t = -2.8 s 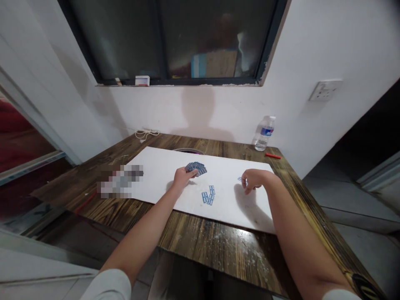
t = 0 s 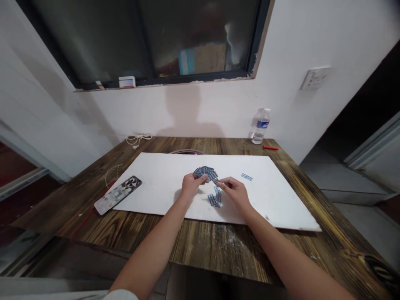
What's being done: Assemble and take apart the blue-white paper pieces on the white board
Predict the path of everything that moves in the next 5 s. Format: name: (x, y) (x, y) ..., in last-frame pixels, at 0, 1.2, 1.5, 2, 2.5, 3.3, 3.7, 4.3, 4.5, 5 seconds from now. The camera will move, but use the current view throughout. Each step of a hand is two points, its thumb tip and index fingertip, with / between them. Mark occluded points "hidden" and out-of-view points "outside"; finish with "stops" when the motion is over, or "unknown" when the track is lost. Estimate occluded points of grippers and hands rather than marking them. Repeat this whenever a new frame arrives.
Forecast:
blue-white paper card: (217, 190) (217, 190) (217, 190) (219, 191) (213, 180) (216, 182) (217, 182) hidden hidden hidden
right hand: (218, 183)/(219, 184) (215, 188)/(216, 187) (217, 198)/(217, 184) (220, 193)/(217, 192) (217, 186)/(217, 184) (217, 182)/(223, 184) (217, 183)/(224, 187) (212, 204)/(209, 195) (212, 203)/(210, 194) (214, 199)/(211, 194)

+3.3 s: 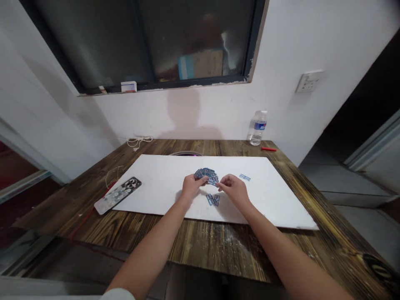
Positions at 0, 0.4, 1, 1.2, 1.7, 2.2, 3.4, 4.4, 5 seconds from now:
blue-white paper card: (210, 199) (210, 199) (210, 199) (210, 197) (211, 197) (212, 197) (210, 184) (215, 184) (215, 185)
right hand: (215, 182)/(221, 184) (214, 182)/(222, 187) (210, 204)/(208, 195) (210, 203)/(208, 194) (213, 199)/(209, 194) (211, 206)/(210, 195) (211, 187)/(208, 185) (216, 180)/(218, 186) (216, 179)/(219, 186)

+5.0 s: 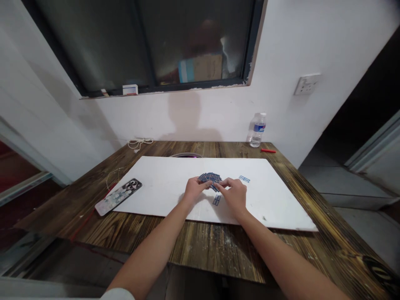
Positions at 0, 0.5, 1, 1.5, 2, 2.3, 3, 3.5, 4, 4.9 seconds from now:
blue-white paper card: (244, 179) (244, 179) (243, 180) (242, 180) (240, 180) (231, 178) (203, 175) (200, 179) (202, 179) hidden
right hand: (216, 181)/(219, 187) (216, 181)/(219, 188) (231, 172)/(230, 175) (239, 181)/(244, 180) (240, 180)/(242, 182) (230, 175)/(229, 175) (203, 170)/(197, 173) (201, 176)/(197, 181) (202, 174)/(201, 178) (219, 220)/(219, 211)

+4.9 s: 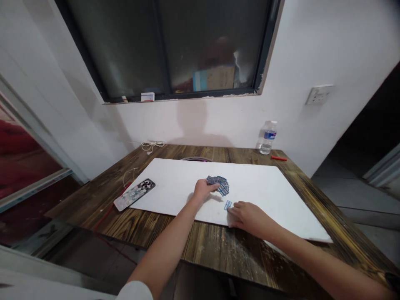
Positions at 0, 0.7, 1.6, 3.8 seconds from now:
blue-white paper card: (228, 205) (232, 218) (232, 178) (215, 176)
right hand: (230, 223)/(230, 214) (231, 224)/(230, 226) (233, 180)/(229, 182) (217, 174)/(213, 179)

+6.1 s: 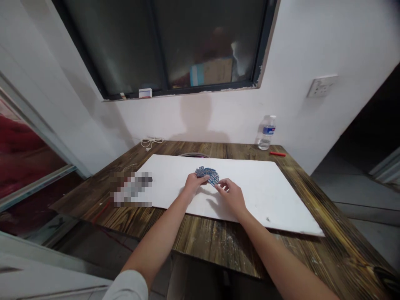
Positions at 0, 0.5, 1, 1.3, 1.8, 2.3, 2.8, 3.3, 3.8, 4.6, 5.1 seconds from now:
blue-white paper card: hidden hidden (217, 183) (222, 179) (225, 189) stops
blue-white paper card: hidden hidden hidden hidden hidden hidden hidden (218, 182) (224, 180) (227, 191) hidden
left hand: (211, 176)/(209, 175) (215, 178)/(212, 176) (213, 177)/(211, 176) (210, 175)/(207, 174) (212, 176)/(209, 175) (213, 177)/(210, 176) (211, 175)/(208, 175) (215, 178)/(213, 178) (213, 177)/(211, 178) (216, 179)/(213, 180) (218, 180)/(215, 180)
right hand: (216, 185)/(218, 186) (219, 183)/(223, 188) (220, 182)/(222, 186) (226, 180)/(228, 182) (223, 186)/(224, 186) (222, 185)/(222, 188) (234, 188)/(232, 192) (224, 183)/(227, 186) (229, 180)/(229, 184) (227, 184)/(230, 188) (225, 183)/(226, 187)

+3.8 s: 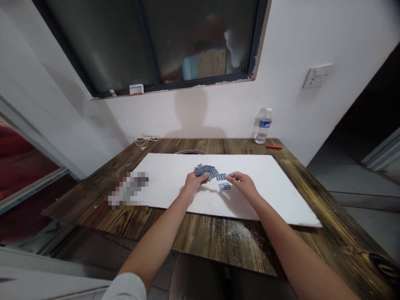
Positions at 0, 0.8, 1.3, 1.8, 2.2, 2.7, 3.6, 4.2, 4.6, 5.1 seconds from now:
fan of blue-white paper cards: (206, 171) (209, 173) (211, 174) (205, 170) (208, 172) (212, 175) (207, 171) (208, 172) (213, 176) (208, 172)
blue-white paper card: (221, 177) (225, 187) hidden hidden hidden hidden hidden hidden hidden hidden
blue-white paper card: hidden hidden (219, 179) (225, 184) (225, 186) hidden hidden hidden hidden hidden
left hand: (211, 174)/(208, 175) (213, 176)/(211, 177) (215, 177)/(213, 177) (209, 173)/(207, 174) (213, 175)/(210, 177) (217, 179)/(214, 179) (212, 175)/(209, 175) (213, 175)/(210, 176) (218, 181)/(215, 180) (214, 176)/(211, 177)
right hand: (226, 177)/(227, 181) (225, 180)/(228, 185) (222, 179)/(224, 184) (230, 182)/(230, 186) (229, 182)/(233, 187) (222, 179)/(225, 184) (228, 186)/(228, 184) (238, 178)/(235, 177) (223, 178)/(225, 182) (225, 185)/(227, 188)

